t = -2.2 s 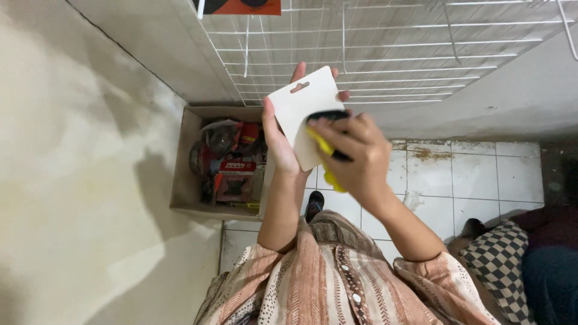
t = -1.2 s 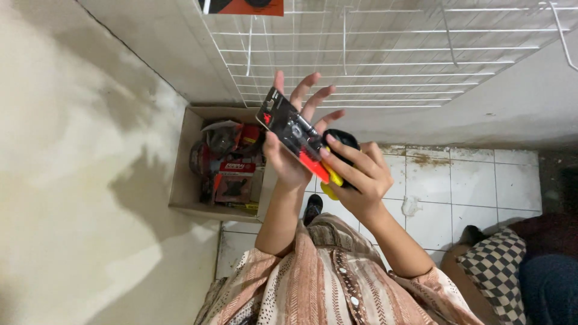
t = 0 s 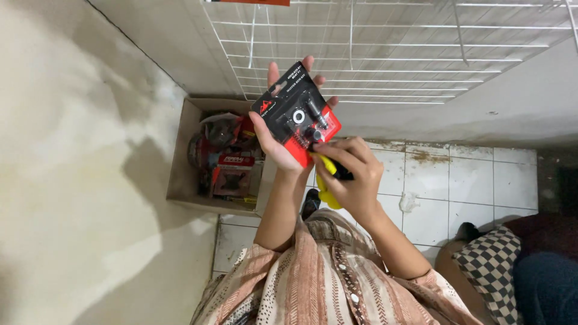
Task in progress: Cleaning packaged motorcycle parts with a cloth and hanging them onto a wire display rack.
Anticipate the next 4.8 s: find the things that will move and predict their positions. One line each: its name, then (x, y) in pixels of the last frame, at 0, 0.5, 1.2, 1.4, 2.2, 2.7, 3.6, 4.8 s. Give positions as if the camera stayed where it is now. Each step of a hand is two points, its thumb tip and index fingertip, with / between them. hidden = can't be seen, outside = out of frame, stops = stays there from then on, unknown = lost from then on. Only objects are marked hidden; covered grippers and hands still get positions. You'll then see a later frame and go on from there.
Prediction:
yellow and black cloth: (331, 179) (320, 152) (344, 144) (359, 168) (492, 169) (567, 104) (550, 85) (529, 47)
black and red blister pack: (297, 115) (322, 109) (297, 113) (305, 122) (454, 127) (493, 87) (494, 73) (483, 23)
left hand: (254, 113)/(276, 63) (278, 123)/(314, 70) (261, 117)/(281, 58) (259, 116)/(297, 63) (477, 106)/(483, 106) (509, 65)/(509, 67) (521, 52)/(524, 51) (495, 14)/(489, 10)
right hand: (314, 162)/(316, 147) (299, 122)/(297, 116) (332, 114)/(331, 103) (360, 141)/(342, 139) (489, 142)/(486, 140) (562, 74)/(568, 56) (546, 51)/(549, 45) (540, 10)/(547, 8)

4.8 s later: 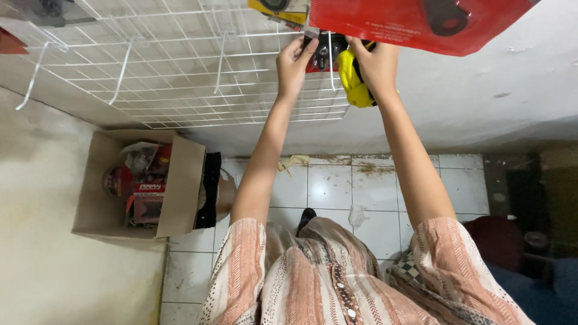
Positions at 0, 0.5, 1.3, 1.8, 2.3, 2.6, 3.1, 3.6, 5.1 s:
yellow and black cloth: (356, 77) (327, 125) (214, 223) (206, 233) (210, 232) (208, 236) (207, 241) (211, 240) (268, 224)
black and red blister pack: (323, 51) (335, 37) hidden hidden hidden hidden hidden hidden hidden
red Federal parts pack: (148, 203) (148, 203) (148, 203) (148, 203) (148, 203) (148, 203) (148, 203) (148, 203) (184, 215)
left hand: (316, 45)/(315, 39) (282, 105)/(283, 102) (190, 204)/(197, 201) (197, 231)/(192, 226) (184, 234)/(181, 231) (209, 217)/(206, 211) (222, 214)/(223, 216) (216, 207)/(217, 208) (170, 204)/(175, 203)
right hand: (351, 39)/(360, 36) (321, 96)/(325, 97) (200, 222)/(211, 214) (202, 232)/(215, 224) (204, 232)/(218, 219) (205, 235)/(215, 225) (203, 242)/(210, 232) (208, 240)/(211, 229) (255, 220)/(276, 218)

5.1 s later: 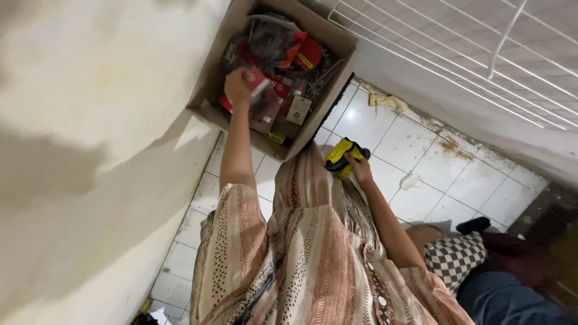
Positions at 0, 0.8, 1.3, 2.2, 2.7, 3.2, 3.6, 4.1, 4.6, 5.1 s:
yellow and black cloth: (344, 157) (348, 162) (349, 166) (346, 164) (351, 153) (404, 75) (350, 148) (350, 177) (331, 198) (332, 204)
white and yellow bearing pack: (299, 109) (299, 109) (299, 109) (291, 102) (304, 87) (307, 65) (319, 86) (316, 104) (310, 106) (297, 105)
left hand: (249, 72)/(254, 74) (288, 102)/(277, 89) (291, 97)/(284, 90) (287, 97)/(287, 95) (296, 76)/(292, 74) (308, 91)/(296, 41) (284, 132)/(302, 105) (295, 159)/(307, 123) (296, 169)/(331, 143) (281, 171)/(303, 140)
right hand: (339, 149)/(349, 154) (346, 157)/(353, 166) (349, 163)/(355, 174) (345, 163)/(351, 173) (355, 144)/(358, 147) (386, 89)/(410, 69) (305, 188)/(304, 153) (324, 199)/(332, 162) (317, 220)/(322, 172) (321, 226)/(321, 181)

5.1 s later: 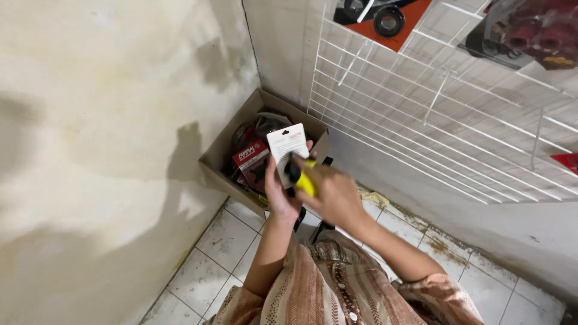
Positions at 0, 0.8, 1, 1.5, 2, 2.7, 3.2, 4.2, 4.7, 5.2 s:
yellow and black cloth: (303, 175) (309, 181) (325, 158) (302, 181) (306, 184) (301, 189) (294, 200) (328, 171) (307, 157) (329, 151)
white and yellow bearing pack: (290, 152) (303, 150) (317, 157) (295, 149) (289, 149) (287, 157) (273, 160) (293, 165) (293, 163) (306, 171)
left hand: (272, 157)/(287, 144) (284, 153)/(300, 138) (296, 162)/(308, 151) (271, 150)/(293, 135) (268, 149)/(286, 135) (270, 145)/(284, 129) (240, 157)/(250, 132) (271, 155)/(292, 133) (270, 153)/(287, 128) (287, 157)/(306, 129)
right hand: (296, 190)/(296, 160) (301, 195)/(301, 164) (309, 173)/(312, 141) (291, 195)/(291, 165) (299, 194)/(296, 167) (289, 199)/(293, 174) (289, 214)/(282, 186) (315, 179)/(323, 168) (299, 165)/(310, 161) (311, 158)/(319, 152)

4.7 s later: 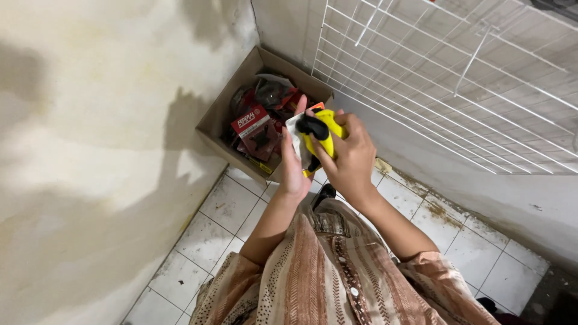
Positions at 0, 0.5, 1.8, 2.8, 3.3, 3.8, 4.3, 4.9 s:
yellow and black cloth: (321, 132) (347, 127) (331, 132) (329, 139) (335, 151) (350, 150) (338, 166) (342, 162)
white and yellow bearing pack: (305, 138) (320, 148) (315, 156) (312, 153) (316, 165) (321, 143) (314, 138) (317, 135)
left hand: (281, 127)/(299, 98) (299, 131)/(320, 100) (322, 143)/(326, 143) (312, 140)/(315, 145) (322, 142)/(326, 149) (302, 137)/(307, 137) (300, 130)/(308, 134) (310, 141)/(322, 142)
right hand: (311, 141)/(324, 137) (326, 133)/(335, 128) (338, 140)/(337, 112) (340, 141)/(339, 130) (329, 150)/(333, 140) (350, 139)/(351, 132) (348, 137)/(342, 134) (342, 145)/(341, 138)

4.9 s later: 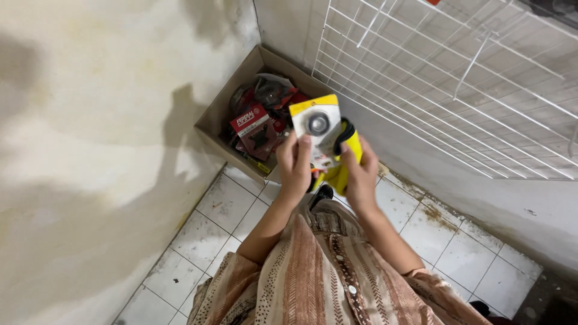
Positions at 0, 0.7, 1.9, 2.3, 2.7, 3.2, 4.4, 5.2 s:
yellow and black cloth: (341, 158) (336, 158) (362, 147) (374, 101) (331, 114) (338, 104) (371, 218) (489, 242)
white and yellow bearing pack: (317, 131) (304, 147) (326, 161) (320, 134) (315, 137) (323, 140) (358, 154) (567, 216)
left hand: (309, 136)/(321, 138) (276, 125)/(312, 108) (306, 142)/(330, 134) (306, 127)/(317, 100) (303, 125)/(309, 96) (310, 128)/(312, 99) (344, 145)/(347, 122) (561, 213)/(559, 199)
right hand: (342, 141)/(341, 134) (328, 148)/(330, 139) (353, 148)/(355, 145) (384, 111)/(391, 107) (328, 137)/(323, 116) (334, 130)/(331, 107) (380, 192)/(369, 177) (549, 233)/(542, 220)

